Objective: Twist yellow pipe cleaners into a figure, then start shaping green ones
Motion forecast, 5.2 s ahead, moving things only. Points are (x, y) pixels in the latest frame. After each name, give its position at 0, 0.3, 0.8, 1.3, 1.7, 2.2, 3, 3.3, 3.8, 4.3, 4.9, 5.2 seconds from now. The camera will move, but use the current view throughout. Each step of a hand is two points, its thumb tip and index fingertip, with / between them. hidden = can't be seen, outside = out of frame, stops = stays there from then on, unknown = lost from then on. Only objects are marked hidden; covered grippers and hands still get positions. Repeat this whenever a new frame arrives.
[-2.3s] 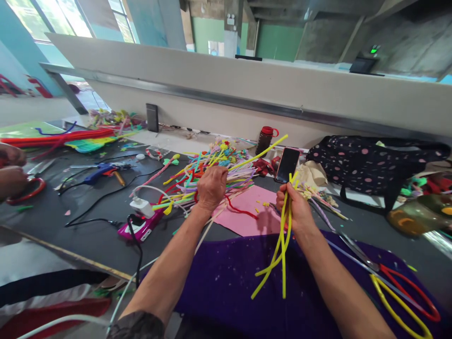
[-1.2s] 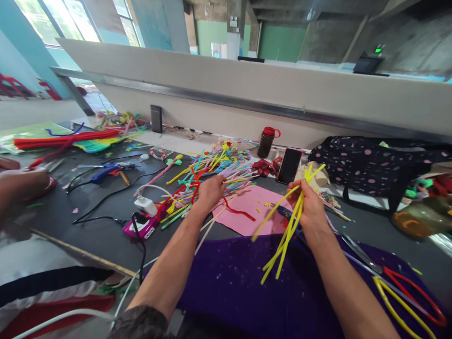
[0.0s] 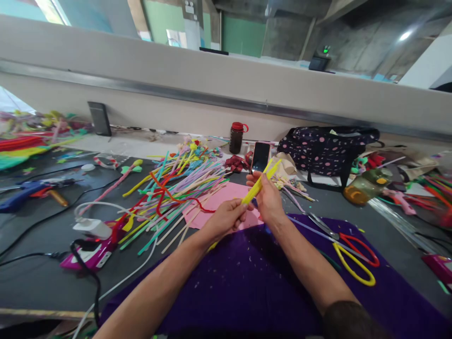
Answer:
bunch of yellow pipe cleaners: (247, 200) (238, 198) (243, 211) (241, 212) (240, 214) (235, 219) (232, 223) (235, 225) (231, 227) (231, 221) (238, 214) (236, 218)
pile of multicolored pipe cleaners: (180, 188) (180, 188) (175, 187) (176, 180) (176, 184) (176, 182) (165, 187) (168, 191) stops
single yellow pipe cleaner: hidden hidden hidden hidden hidden hidden hidden hidden hidden (225, 215) (199, 224) (187, 225)
left hand: (251, 207)/(253, 212) (243, 201)/(248, 212) (198, 202)/(194, 182) (177, 185)/(176, 181) (179, 183)/(176, 185) (183, 184)/(180, 182) (197, 183)/(199, 174) (233, 199)/(234, 205) (230, 197)/(231, 201) (228, 195)/(229, 199) (220, 195)/(222, 201) (206, 198)/(205, 202)
right hand: (263, 176)/(255, 177) (241, 190)/(237, 193) (248, 186)/(245, 191) (244, 189)/(241, 194) (242, 191)/(239, 196) (237, 195)/(235, 200) (231, 196)/(229, 202) (225, 207)/(227, 213) (229, 203)/(228, 211) (231, 201)/(233, 205) (239, 195)/(242, 196) (235, 197)/(238, 198)

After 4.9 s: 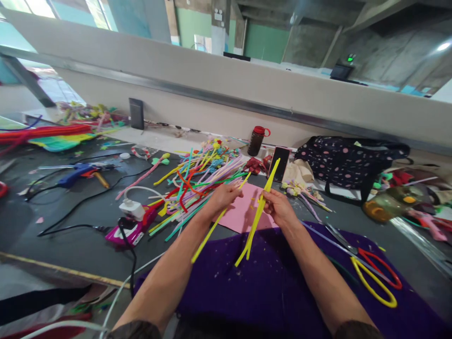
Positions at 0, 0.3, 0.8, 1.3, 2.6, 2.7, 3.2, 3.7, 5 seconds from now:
bunch of yellow pipe cleaners: (258, 213) (256, 216) (254, 218) (252, 222) (223, 183) (221, 184) hidden hidden hidden
pile of multicolored pipe cleaners: (200, 184) (200, 184) (195, 177) (192, 179) (179, 178) stops
single yellow pipe cleaner: (220, 218) (207, 217) (216, 186) hidden hidden hidden hidden hidden hidden
bunch of green pipe cleaners: hidden hidden hidden hidden hidden hidden hidden (245, 171) (208, 171)
left hand: (242, 192)/(242, 198) (226, 194)/(224, 198) (212, 189)/(213, 192) (212, 194)/(215, 193) (210, 179)/(212, 174) (211, 180)/(212, 176) (218, 187)/(218, 187) (208, 188)/(211, 189) (223, 193)/(221, 189)
right hand: (261, 194)/(262, 196) (257, 196)/(258, 197) (255, 199)/(255, 200) (252, 203)/(253, 204) (225, 181)/(223, 185) (226, 176)/(224, 177) (223, 175)/(224, 176) (264, 168)/(263, 168) (223, 176)/(222, 177)

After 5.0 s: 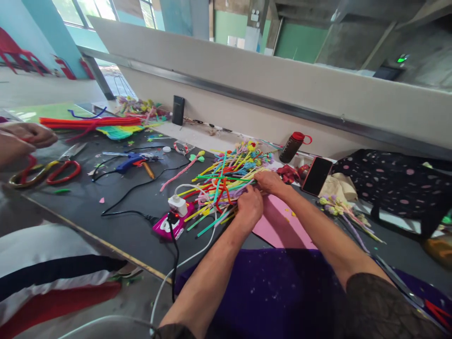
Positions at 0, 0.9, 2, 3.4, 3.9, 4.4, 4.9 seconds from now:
bunch of green pipe cleaners: (244, 172) (282, 141) (236, 175) (241, 174) (241, 170) (259, 163) (287, 136)
left hand: (260, 199)/(256, 194) (261, 202)/(256, 198) (256, 199)/(253, 194) (259, 199)/(254, 196) (259, 199)/(254, 194) (254, 194)/(247, 189) (253, 195)/(246, 189)
right hand: (259, 180)/(257, 180) (297, 161)/(295, 161) (255, 178)/(251, 178) (262, 184)/(260, 181) (263, 173)/(262, 171) (278, 162)/(277, 163) (307, 147)/(307, 147)

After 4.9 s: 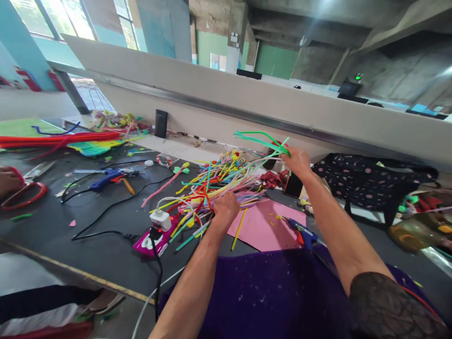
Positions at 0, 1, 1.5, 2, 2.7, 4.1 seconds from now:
bunch of green pipe cleaners: (265, 146) (258, 159) (324, 149) (294, 211) (275, 218) (269, 227)
left hand: (238, 203)/(232, 198) (249, 198)/(249, 194) (254, 212)/(255, 209) (241, 192)/(242, 188) (274, 214)/(272, 217) (270, 213)/(267, 216)
right hand: (283, 155)/(284, 155) (253, 185)/(251, 183) (286, 174)/(280, 175) (286, 211)/(282, 220) (274, 225)/(273, 231) (270, 227)/(270, 233)

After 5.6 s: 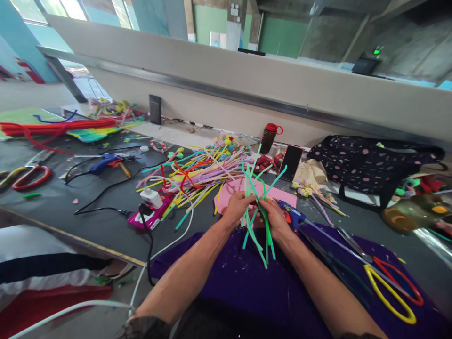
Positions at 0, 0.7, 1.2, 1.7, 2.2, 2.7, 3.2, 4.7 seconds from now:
bunch of green pipe cleaners: (258, 207) (266, 204) (267, 203) (269, 201) (269, 200) (269, 204) (254, 214) (242, 246)
bunch of pale mint pipe cleaners: hidden (235, 206) (240, 178) (226, 177) (216, 176) (204, 190) stops
left hand: (257, 197)/(257, 201) (247, 188)/(248, 187) (239, 185)/(240, 179) unknown
right hand: (260, 200)/(258, 201) (264, 197)/(261, 201) (265, 196)/(262, 200) (269, 194)/(266, 198) (267, 194)/(264, 198) (266, 195)/(262, 199) (252, 207)/(249, 211) (273, 192)/(268, 191)

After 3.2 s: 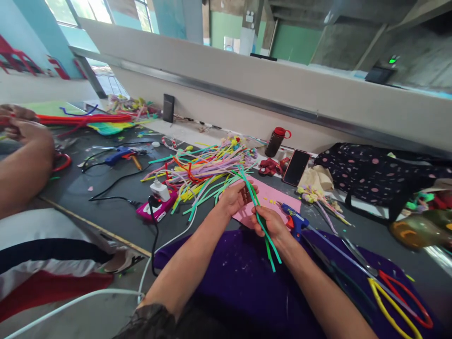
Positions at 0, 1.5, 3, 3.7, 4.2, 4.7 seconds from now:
bunch of green pipe cleaners: (258, 215) (244, 244) (244, 233) (276, 203) (306, 199) hidden
dark green pipe cleaner: hidden (242, 257) (240, 245) (252, 223) (306, 199) hidden
left hand: (246, 182)/(252, 182) (273, 207)/(276, 213) (271, 205)/(274, 215) (274, 206)/(275, 212) (260, 191)/(260, 188) (265, 197)/(266, 197)
right hand: (255, 207)/(252, 211) (278, 194)/(273, 193) (278, 195)/(274, 196) (301, 185)/(297, 187) (333, 199)/(332, 204) unknown

